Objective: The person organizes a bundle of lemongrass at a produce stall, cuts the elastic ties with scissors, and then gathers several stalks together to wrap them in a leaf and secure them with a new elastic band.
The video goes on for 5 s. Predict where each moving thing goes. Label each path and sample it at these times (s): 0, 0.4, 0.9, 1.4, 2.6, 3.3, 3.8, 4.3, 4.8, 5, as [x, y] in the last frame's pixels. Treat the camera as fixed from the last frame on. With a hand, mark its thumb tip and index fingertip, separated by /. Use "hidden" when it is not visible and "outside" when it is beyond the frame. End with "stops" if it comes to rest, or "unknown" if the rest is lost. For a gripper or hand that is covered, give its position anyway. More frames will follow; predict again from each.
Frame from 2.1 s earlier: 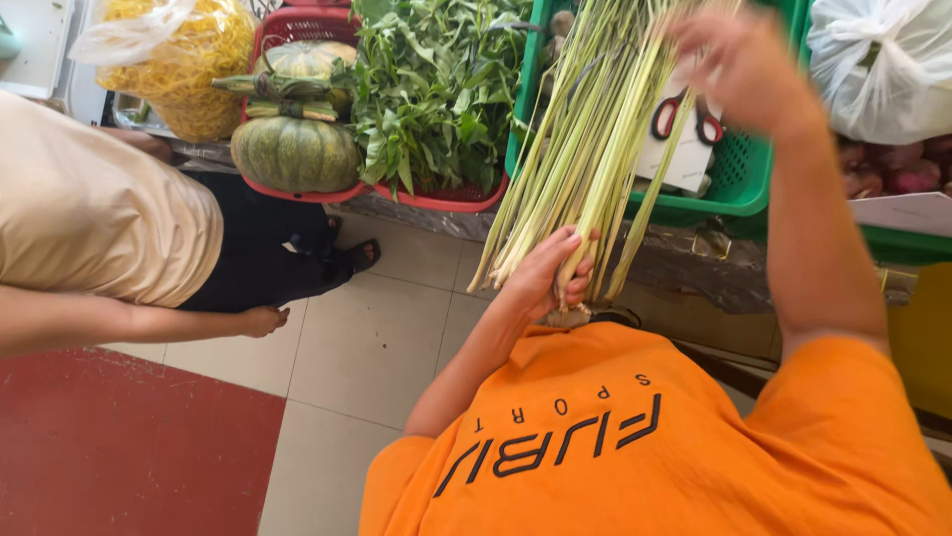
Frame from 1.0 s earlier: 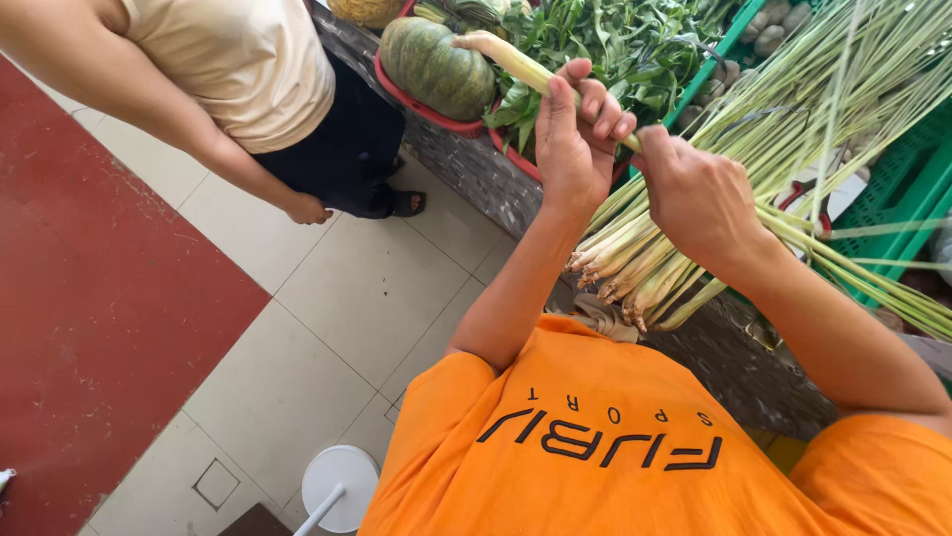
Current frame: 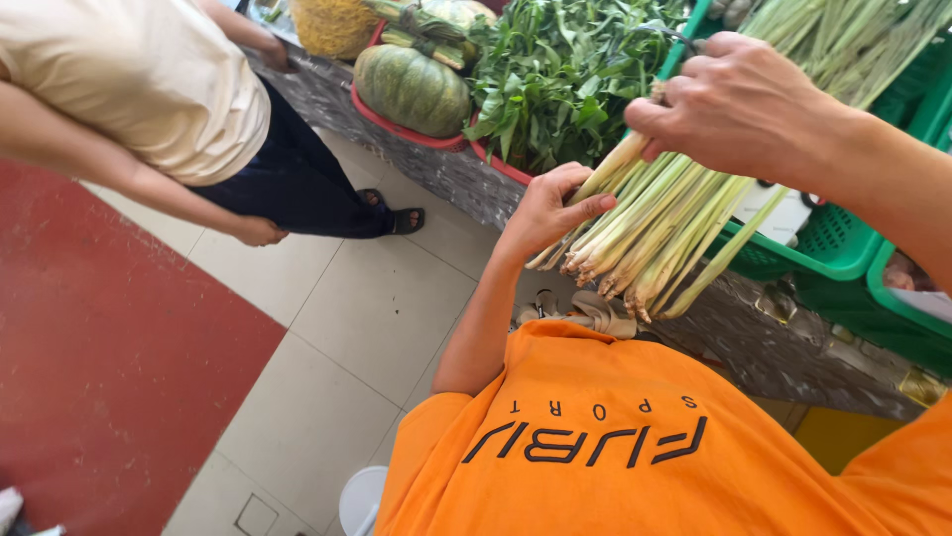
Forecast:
small bunch of lemongrass stalks: [622, 159] [605, 171] [625, 165] [591, 127] [589, 145] [643, 115] [641, 107] [597, 73] [597, 141] [610, 129]
left hand: [610, 203]/[599, 194] [641, 219]/[628, 149] [637, 180]/[625, 185] [591, 92]/[605, 113] [621, 167]/[604, 23] [665, 128]/[651, 119] [642, 44]/[663, 59] [576, 42]/[590, 61] [625, 159]/[619, 54] [620, 152]/[609, 115]
right hand: [648, 156]/[665, 119] [619, 171]/[611, 159] [667, 148]/[677, 130] [601, 66]/[614, 62] [612, 154]/[624, 142] [686, 92]/[714, 99] [669, 31]/[668, 39] [604, 122]/[632, 88] [606, 155]/[635, 139] [647, 132]/[687, 109]

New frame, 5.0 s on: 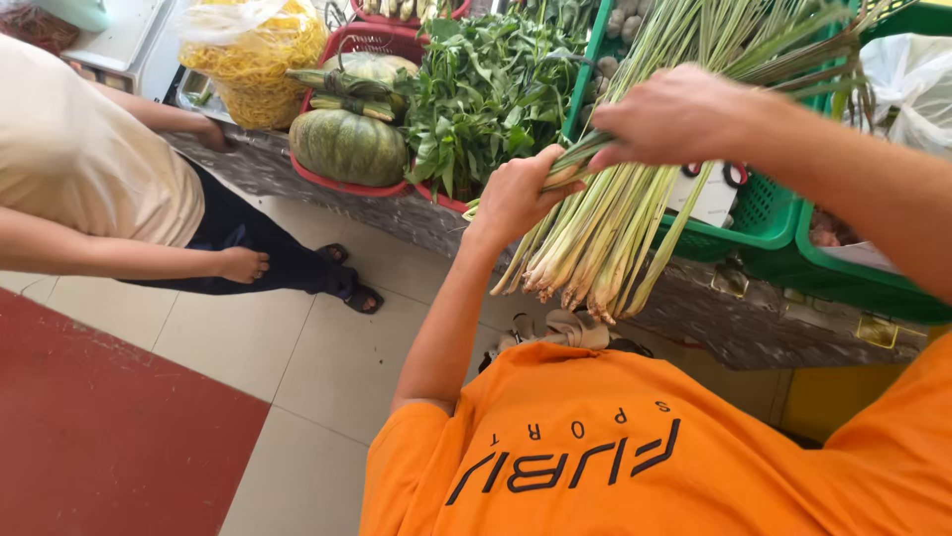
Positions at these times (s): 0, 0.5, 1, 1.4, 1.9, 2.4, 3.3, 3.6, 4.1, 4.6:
small bunch of lemongrass stalks: [565, 167] [577, 145] [550, 138] [536, 137] [574, 224] [539, 168] [570, 193] [559, 176] [548, 206] [556, 215]
left hand: [579, 186]/[561, 154] [600, 152]/[596, 156] [553, 134]/[583, 117] [520, 147]/[481, 115] [553, 214]/[559, 203] [544, 188]/[537, 173] [566, 223]/[574, 208] [551, 195]/[542, 183] [548, 231]/[543, 207] [562, 219]/[555, 206]
right hand: [599, 166]/[631, 139] [605, 71]/[610, 104] [568, 147]/[570, 116] [557, 154]/[567, 137] [618, 209]/[631, 227] [599, 219]/[609, 223] [591, 188]/[577, 193] [581, 212]/[584, 212] [578, 200]/[575, 205] [586, 221]/[598, 215]

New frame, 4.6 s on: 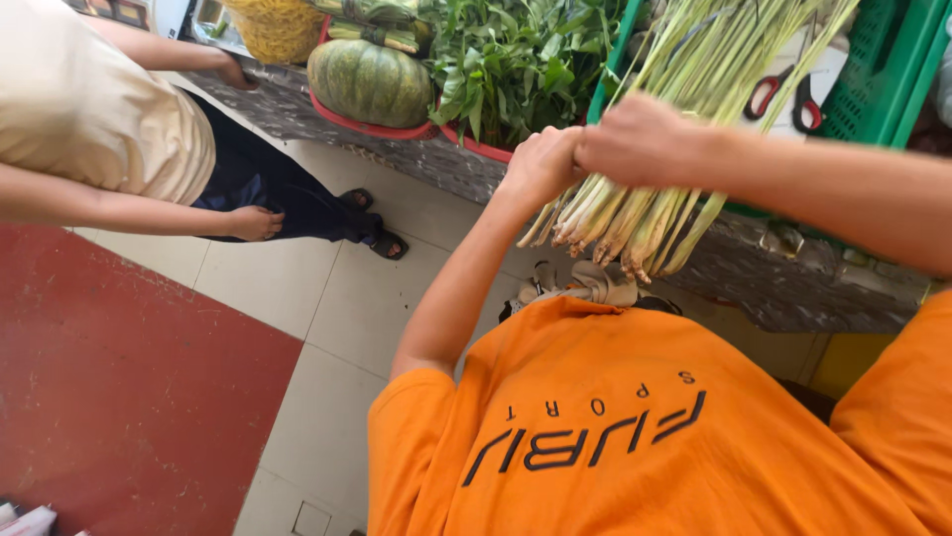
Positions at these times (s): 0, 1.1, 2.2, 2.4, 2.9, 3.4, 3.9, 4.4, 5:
small bunch of lemongrass stalks: [577, 155] [582, 177] [679, 85] [688, 107] [680, 76] [621, 83] [713, 111] [662, 145] [668, 163]
thin dark elastic band: hidden hidden hidden hidden hidden hidden [740, 121] [703, 158] [689, 163]
left hand: [584, 159]/[576, 144] [576, 192]/[575, 169] [644, 139]/[636, 77] [680, 145]/[660, 38] [702, 80]/[704, 70] [658, 88]/[641, 95] [748, 130]/[743, 104] [690, 159]/[680, 158] [669, 194]/[660, 162]
right hand: [612, 162]/[626, 153] [598, 177]/[593, 165] [651, 103]/[647, 105] [667, 141]/[644, 127] [714, 97]/[726, 62] [774, 16]/[780, 0] [756, 123]/[758, 123] [773, 147]/[763, 121] [695, 194]/[688, 144]

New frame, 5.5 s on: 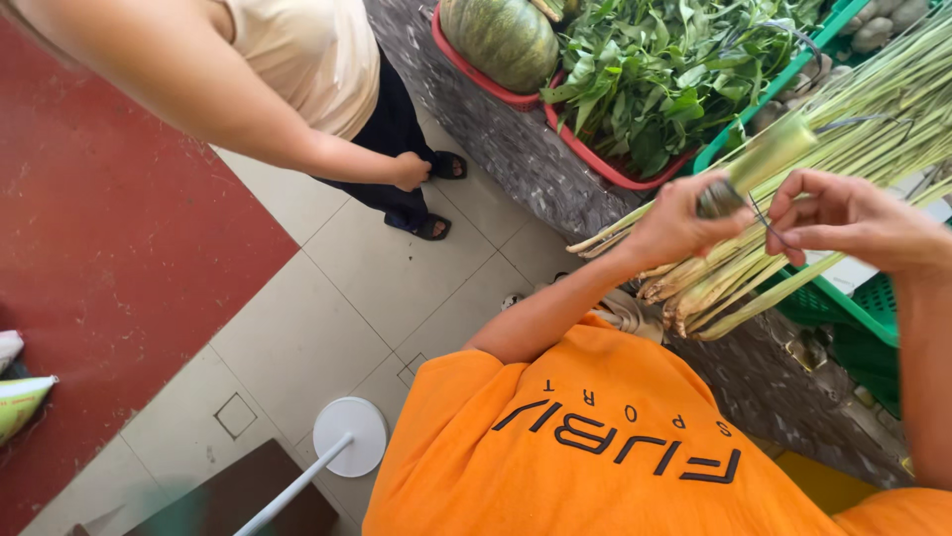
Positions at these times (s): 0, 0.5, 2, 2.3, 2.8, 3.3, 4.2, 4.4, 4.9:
small bunch of lemongrass stalks: [729, 186] [713, 180] [710, 202] [708, 158] [695, 171] [711, 175] [714, 191] [706, 175] [694, 161]
thin dark elastic band: [756, 213] [666, 206] [716, 203] [708, 168] [700, 186] [751, 212] [718, 192] [716, 172] [706, 172]
left hand: [747, 227]/[740, 215] [726, 209]/[706, 165] [697, 195]/[707, 180] [715, 178]/[696, 148] [703, 209]/[722, 166] [723, 189]/[736, 166] [706, 197]/[712, 169] [719, 204]/[726, 172] [694, 133]/[710, 145]
right hand: [783, 242]/[769, 222] [598, 293]/[610, 286] [716, 227]/[757, 162] [721, 207]/[758, 191] [725, 258]/[718, 272] [895, 273]/[841, 294] [721, 202]/[778, 135] [735, 203]/[768, 189] [765, 218]/[759, 251]

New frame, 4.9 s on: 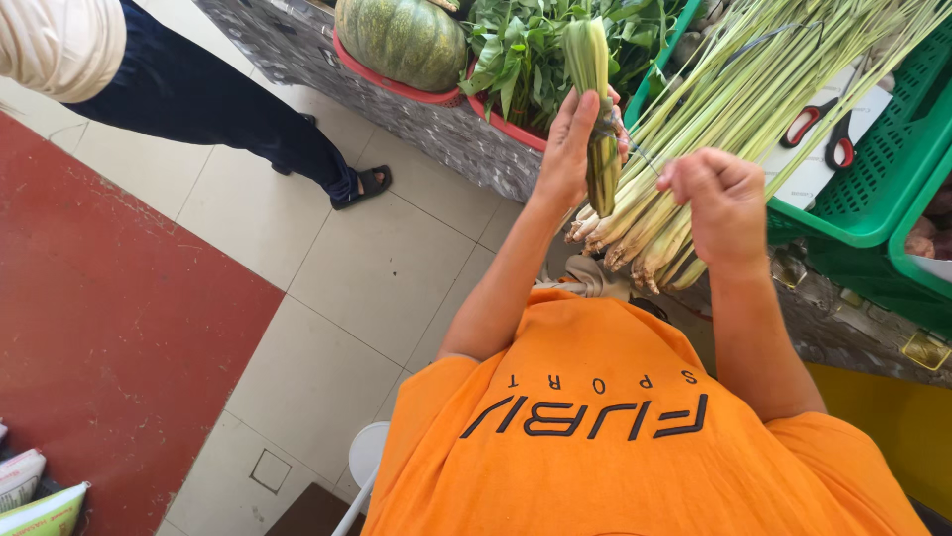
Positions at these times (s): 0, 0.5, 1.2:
small bunch of lemongrass stalks: [599, 122] [617, 150] [619, 149]
thin dark elastic band: [610, 131] [700, 144] [628, 147]
left hand: [590, 96]/[612, 103] [631, 160]/[627, 122] [630, 156]/[623, 134]
right hand: [673, 162]/[679, 196] [709, 160]/[687, 113] [633, 148]/[654, 105]

